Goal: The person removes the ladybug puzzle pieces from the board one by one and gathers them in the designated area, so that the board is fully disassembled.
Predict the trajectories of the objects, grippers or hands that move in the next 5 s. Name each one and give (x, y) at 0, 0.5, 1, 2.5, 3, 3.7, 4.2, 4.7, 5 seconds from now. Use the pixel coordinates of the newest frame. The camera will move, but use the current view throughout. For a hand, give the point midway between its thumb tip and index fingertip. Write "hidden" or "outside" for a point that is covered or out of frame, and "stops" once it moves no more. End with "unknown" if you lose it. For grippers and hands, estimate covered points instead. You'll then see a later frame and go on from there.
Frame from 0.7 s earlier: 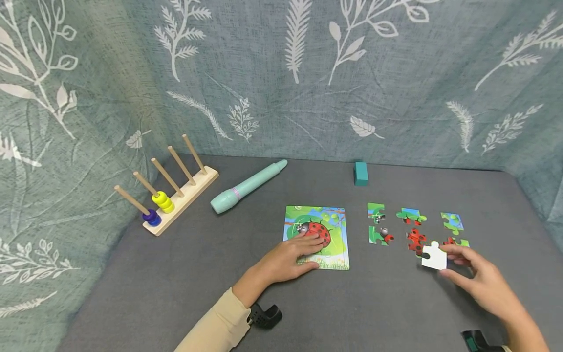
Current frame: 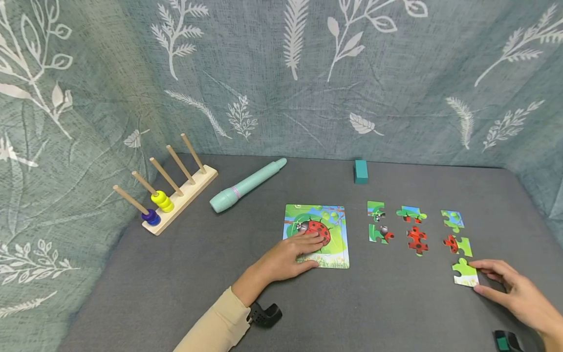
green and white edge puzzle piece with two side tabs: (319, 258) (319, 258) (319, 258) (319, 258) (319, 258) (315, 255) (324, 247) (373, 256) (406, 266)
left hand: (310, 251) (310, 252) (306, 251) (294, 245) stops
right hand: (452, 270) (454, 269) (452, 261) (305, 250) (306, 251) (305, 250) (314, 244) (362, 252) (393, 261)

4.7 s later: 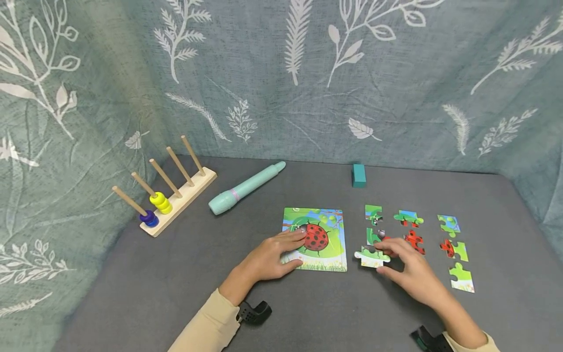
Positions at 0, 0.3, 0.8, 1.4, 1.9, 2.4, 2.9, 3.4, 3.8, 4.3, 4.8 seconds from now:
green and white edge puzzle piece with two side tabs: (372, 258) (405, 268) (422, 274) stops
green and white corner puzzle piece with leaf pattern: hidden hidden hidden hidden hidden (292, 257) (292, 257) (292, 257) (293, 256) (316, 248) (365, 256)
left hand: (294, 249) (293, 249) (293, 249) (294, 248) (293, 247) (280, 244) unknown
right hand: (361, 255) (392, 264) (407, 269) (407, 268) (382, 257) (310, 249) (288, 252) (289, 251) (289, 250) (310, 246) (357, 254)

